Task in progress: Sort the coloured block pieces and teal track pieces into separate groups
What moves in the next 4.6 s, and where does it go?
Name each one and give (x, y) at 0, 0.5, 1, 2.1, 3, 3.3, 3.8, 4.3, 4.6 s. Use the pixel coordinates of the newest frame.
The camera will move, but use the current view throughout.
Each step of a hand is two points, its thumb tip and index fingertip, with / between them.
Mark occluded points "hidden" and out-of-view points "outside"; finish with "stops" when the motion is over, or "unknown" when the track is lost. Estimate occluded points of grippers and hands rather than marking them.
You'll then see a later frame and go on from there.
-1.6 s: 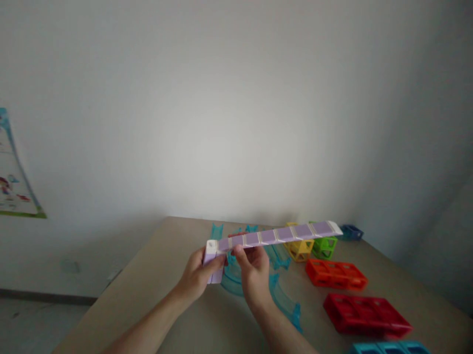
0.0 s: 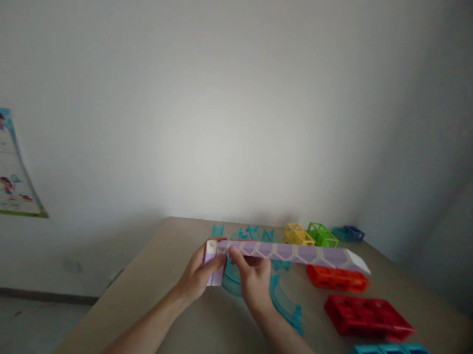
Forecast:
purple and white snake puzzle: (244, 249) (240, 245) (239, 258) (235, 255) (216, 260) (225, 252) (224, 278) (212, 271) (217, 264)
left hand: (224, 254)/(226, 241) (224, 252)/(224, 251) (219, 246)/(221, 243) (214, 239)/(218, 250) (200, 232)/(203, 240) (207, 237)/(213, 237) (213, 271)/(238, 278) (199, 245)/(232, 267) (203, 243)/(232, 254)
right hand: (233, 247)/(234, 249) (234, 245)/(235, 243) (225, 261)/(227, 247) (228, 254)/(229, 245) (214, 274)/(217, 250) (236, 248)/(240, 256) (239, 243)/(238, 248) (235, 248)/(231, 247) (237, 245)/(236, 248)

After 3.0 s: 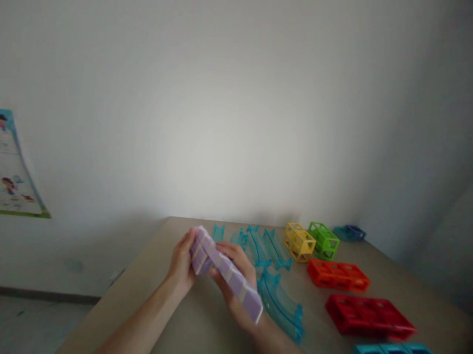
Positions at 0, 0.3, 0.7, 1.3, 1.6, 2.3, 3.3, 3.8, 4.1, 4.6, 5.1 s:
purple and white snake puzzle: (216, 260) (225, 252) (224, 277) (212, 270) (217, 263) (218, 256) (210, 263) (216, 260) (215, 262) stops
left hand: (200, 231)/(203, 239) (207, 236)/(213, 237) (213, 270)/(238, 278) (199, 244)/(232, 267) (203, 242)/(232, 254) (209, 246)/(225, 250) (203, 238)/(223, 254) (208, 251)/(223, 247) (210, 259)/(223, 245) (212, 266)/(223, 244) (209, 262)/(224, 247)
right hand: (214, 273)/(217, 249) (236, 248)/(240, 255) (239, 242)/(238, 247) (235, 248)/(231, 247) (237, 244)/(236, 248) (235, 248)/(231, 254) (227, 252)/(227, 257) (233, 248)/(232, 255) (230, 251)/(232, 259) (230, 249)/(230, 262) (231, 249)/(230, 265)

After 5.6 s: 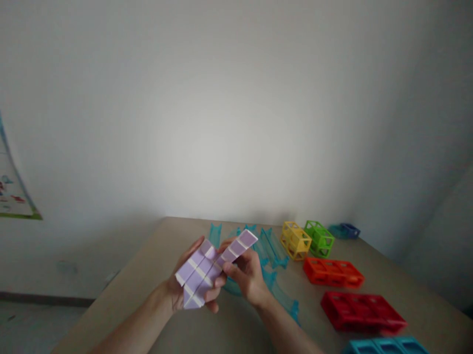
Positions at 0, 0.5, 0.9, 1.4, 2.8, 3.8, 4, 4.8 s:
purple and white snake puzzle: (203, 271) (198, 272) (198, 269) (202, 270) (215, 262) (210, 260) (211, 258) (210, 269)
left hand: (205, 238)/(226, 265) (206, 237)/(219, 269) (203, 235)/(218, 267) (193, 236)/(223, 253) (220, 260)/(219, 236) (214, 246)/(218, 245) (213, 248)/(220, 245) (217, 250)/(221, 250)
right hand: (225, 264)/(219, 256) (218, 265)/(216, 260) (219, 260)/(222, 250) (215, 270)/(223, 264) (234, 245)/(234, 257) (236, 244)/(251, 222) (229, 244)/(231, 232) (226, 250)/(231, 241)

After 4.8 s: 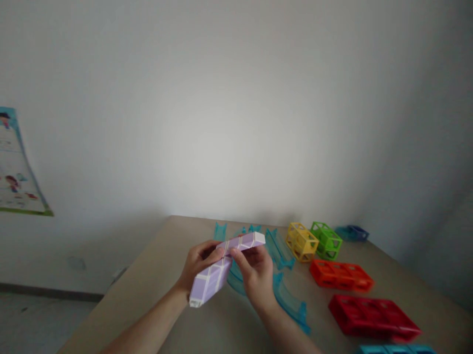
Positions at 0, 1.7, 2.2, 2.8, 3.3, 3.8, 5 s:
purple and white snake puzzle: (217, 268) (209, 278) (206, 276) (208, 287) (208, 293) (208, 277) (215, 249)
left hand: (224, 250)/(228, 250) (224, 250)/(224, 259) (221, 251)/(217, 259) (225, 260)/(232, 285) (226, 266)/(232, 293) (223, 258)/(225, 266) (202, 234)/(212, 228)
right hand: (233, 250)/(238, 241) (227, 263)/(224, 247) (226, 267)/(222, 241) (241, 248)/(228, 247) (237, 246)/(222, 252) (232, 254)/(221, 246) (208, 274)/(206, 263)

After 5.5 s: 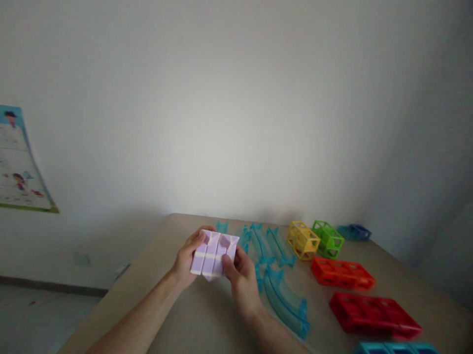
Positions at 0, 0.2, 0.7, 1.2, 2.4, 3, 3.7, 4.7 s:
purple and white snake puzzle: (214, 255) (209, 259) (213, 261) (206, 320) (209, 314) stops
curved teal track piece: (243, 240) (243, 240) (243, 240) (243, 240) (243, 240) (243, 240) (242, 231) (236, 227)
straight teal track piece: (261, 244) (261, 244) (261, 244) (261, 244) (261, 244) (261, 244) (263, 235) (248, 224)
left hand: (206, 233)/(213, 231) (199, 225)/(211, 231) (206, 248)/(213, 237) (200, 229)/(199, 241) (206, 235)/(200, 245) (219, 245)/(219, 230) (221, 255)/(223, 241) (220, 250)/(224, 242)
right hand: (225, 254)/(222, 243) (222, 255)/(221, 241) (227, 251)/(233, 240) (210, 283)/(211, 302) (217, 271)/(223, 292) (215, 272)/(220, 289) (232, 238)/(251, 229) (241, 234)/(238, 230)

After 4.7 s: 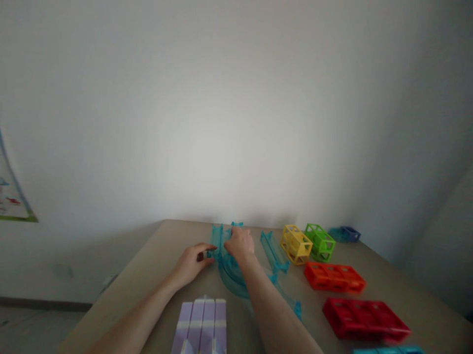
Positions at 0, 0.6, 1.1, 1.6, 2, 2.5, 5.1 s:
straight teal track piece: (216, 241) (216, 242) (215, 244) (216, 246) (213, 241) (199, 248) (204, 246)
curved teal track piece: (229, 235) (233, 226) (223, 230) (219, 231) (227, 224) (206, 228) (205, 231)
straight teal track piece: (241, 231) (243, 235) (245, 241) stops
curved teal track piece: (233, 281) (233, 281) (233, 281) (233, 281) (233, 281) (233, 281) (222, 279)
left hand: (213, 258)/(217, 249) (211, 258)/(218, 244) (213, 256)/(213, 238) (217, 257)/(222, 243) (214, 255)/(219, 240) (201, 232)/(207, 225) (197, 261)/(212, 240)
right hand: (235, 240)/(232, 237) (231, 230)/(234, 222) (223, 235)/(226, 226) (215, 242)/(223, 229) (223, 223)/(227, 220) (199, 239)/(206, 220) (231, 289)/(230, 277)

